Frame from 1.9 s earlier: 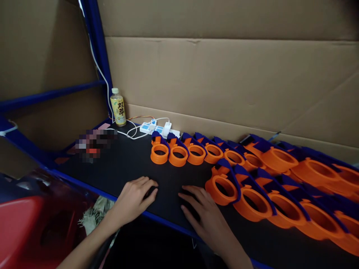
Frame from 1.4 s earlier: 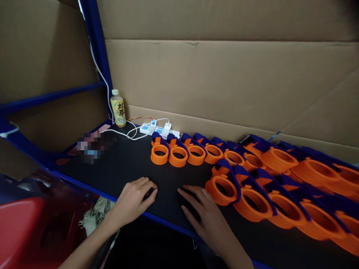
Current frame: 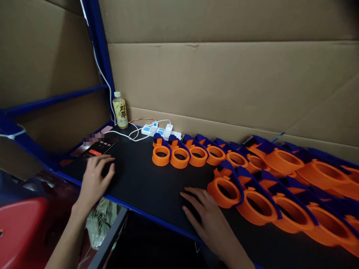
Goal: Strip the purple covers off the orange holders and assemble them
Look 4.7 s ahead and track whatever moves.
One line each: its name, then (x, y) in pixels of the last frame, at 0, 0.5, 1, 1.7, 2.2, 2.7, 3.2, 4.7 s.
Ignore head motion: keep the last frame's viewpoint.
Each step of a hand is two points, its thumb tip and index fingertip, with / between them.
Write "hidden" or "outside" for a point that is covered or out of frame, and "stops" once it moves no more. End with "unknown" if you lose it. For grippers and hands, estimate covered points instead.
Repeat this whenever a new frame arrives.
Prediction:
orange tape holder: (161, 154) (161, 154) (162, 179) (153, 199) (147, 200) (140, 220) (137, 211) (144, 207)
large purple cover: (166, 143) (166, 143) (169, 167) (160, 180) (164, 181) (134, 157) (125, 153) (120, 148)
small purple end cap: (158, 137) (158, 137) (156, 155) (148, 165) (139, 168) (133, 185) (122, 173) (149, 169)
left hand: (114, 164)/(116, 157) (162, 169)/(166, 156) (154, 202)/(168, 196) (154, 164)/(155, 167) (141, 167)/(143, 163) (137, 187)/(154, 180) (125, 172)/(143, 170) (146, 164)/(147, 173)
right hand: (186, 207)/(180, 192) (186, 206)/(178, 194) (169, 169)/(170, 156) (160, 177)/(159, 175) (166, 159)/(167, 166) (137, 152)/(141, 145) (128, 148)/(131, 143) (151, 177)/(152, 164)

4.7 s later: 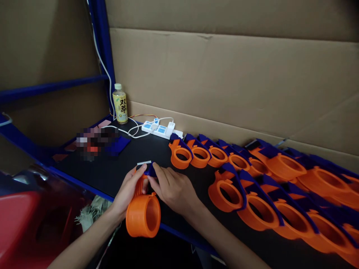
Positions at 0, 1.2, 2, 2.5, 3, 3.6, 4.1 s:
orange tape holder: (142, 209) (138, 205) (138, 204) (127, 204) (143, 218) (150, 229) (146, 222)
small purple end cap: (150, 170) (160, 180) (153, 182) (145, 177) (132, 175) stops
silver metal blade: (144, 163) (137, 162) (140, 162) (130, 158) (145, 167) (161, 182) (166, 194)
black plastic insert: hidden (142, 167) (143, 166) (132, 163) (148, 173) (160, 188) (152, 179)
left hand: (147, 165)/(146, 173) (140, 163)/(143, 173) (142, 163)/(144, 174) (134, 159)/(143, 171) (148, 168)/(151, 177) (166, 187)/(165, 186) (154, 177)/(155, 175)
right hand: (151, 178)/(153, 164) (160, 176)/(158, 173) (158, 177)/(156, 177) (148, 171)/(146, 170) (156, 164)/(150, 161) (168, 182)/(162, 180) (173, 197)/(169, 198)

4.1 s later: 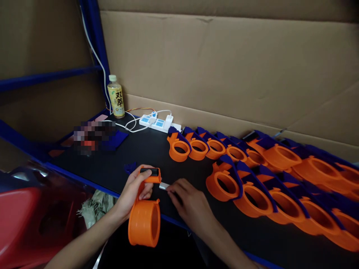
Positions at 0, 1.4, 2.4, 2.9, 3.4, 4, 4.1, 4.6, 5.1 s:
orange tape holder: (145, 213) (138, 208) (156, 146) (160, 145) stops
orange tape holder: (179, 149) (179, 149) (179, 149) (179, 149) (178, 147) (152, 207) (153, 211) (149, 235) (144, 219)
large purple cover: (185, 140) (185, 140) (185, 140) (185, 140) (183, 136) (160, 188) (162, 190) (164, 206) (155, 201)
small purple end cap: (172, 131) (172, 131) (172, 131) (172, 131) (173, 131) (136, 164) (140, 166) (154, 186) (144, 172)
black plastic insert: (151, 172) (159, 178) stops
left hand: (152, 169)/(153, 168) (136, 164)/(142, 166) (118, 163)/(118, 152) (136, 169)/(141, 165) (143, 172)/(149, 172) (140, 165)/(153, 163) (145, 170)/(151, 165) (156, 183)/(159, 173) (144, 169)/(147, 165)
right hand: (172, 188)/(168, 189) (162, 181)/(162, 176) (153, 155)/(157, 138) (168, 156)/(173, 136) (177, 152)/(178, 135) (156, 236)/(163, 181) (159, 219)/(164, 177) (169, 205)/(160, 193) (157, 185)/(153, 181)

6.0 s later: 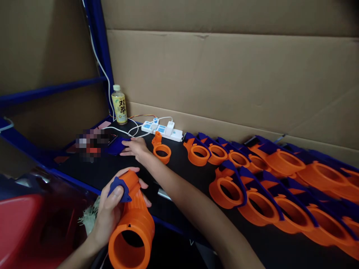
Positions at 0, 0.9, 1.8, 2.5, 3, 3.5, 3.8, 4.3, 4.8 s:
orange tape holder: (132, 228) (133, 226) (151, 215) (166, 205) (149, 210) (134, 206) (133, 202) (141, 211) (136, 205)
small purple end cap: (119, 188) (125, 182) (150, 170) (164, 162) (166, 162) (141, 170) (143, 169) hidden hidden
silver metal blade: hidden hidden hidden (154, 159) (139, 154) (126, 155) (128, 155) (148, 167) (165, 193)
black plastic insert: hidden hidden hidden (155, 164) (141, 160) (129, 159) (131, 159) (147, 173) (136, 164)
left hand: (122, 183)/(132, 164) (131, 176)/(137, 163) unknown

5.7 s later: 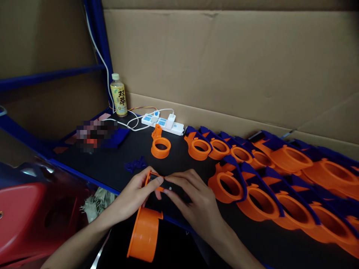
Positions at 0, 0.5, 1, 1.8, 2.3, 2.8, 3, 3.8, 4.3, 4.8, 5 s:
orange tape holder: (145, 224) (137, 203) (157, 196) (176, 146) stops
orange tape holder: (199, 147) (199, 147) (199, 147) (199, 147) (197, 147) (196, 154) (155, 211) (137, 225) (139, 226) (122, 211) (122, 214)
large purple cover: (204, 138) (204, 138) (204, 138) (204, 138) (202, 137) (208, 135) (166, 184) (162, 180) (125, 142) (115, 136) (115, 137)
black plastic insert: (159, 178) (174, 184) (174, 181) (174, 175) stops
left hand: (160, 174)/(159, 181) (141, 157)/(144, 165) (143, 155)/(152, 158) (150, 165)/(155, 163) (154, 168)/(159, 168) (150, 166)/(159, 156) (144, 166)/(155, 155) (131, 165)/(143, 159) (122, 167)/(140, 154) (128, 161)/(142, 148) (129, 161)/(144, 150)
right hand: (170, 188)/(167, 177) (181, 185)/(179, 180) (161, 221)/(164, 174) (174, 152)/(180, 139) (199, 154)/(200, 151) (200, 173)/(199, 179) (168, 231)/(166, 235) (160, 163)/(158, 170) (130, 136)/(133, 138) (119, 132)/(123, 130) (119, 133)/(124, 129)

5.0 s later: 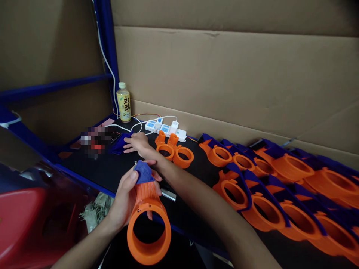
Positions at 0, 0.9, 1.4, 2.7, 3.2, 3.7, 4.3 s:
orange tape holder: (149, 223) (148, 226) (148, 230) (148, 232) (150, 231) (145, 208) (158, 220)
left hand: (137, 169)/(150, 157) (141, 173)/(156, 163) (145, 173)/(161, 166) (149, 176)/(164, 168) (149, 175)/(164, 168) (134, 161)/(149, 154) (148, 165)/(151, 173)
right hand: (124, 139)/(128, 135) (122, 140)/(126, 143) (129, 136)/(131, 138) (116, 155)/(117, 147) (115, 155)/(116, 150) (140, 136)/(134, 137) (165, 175)/(155, 160)

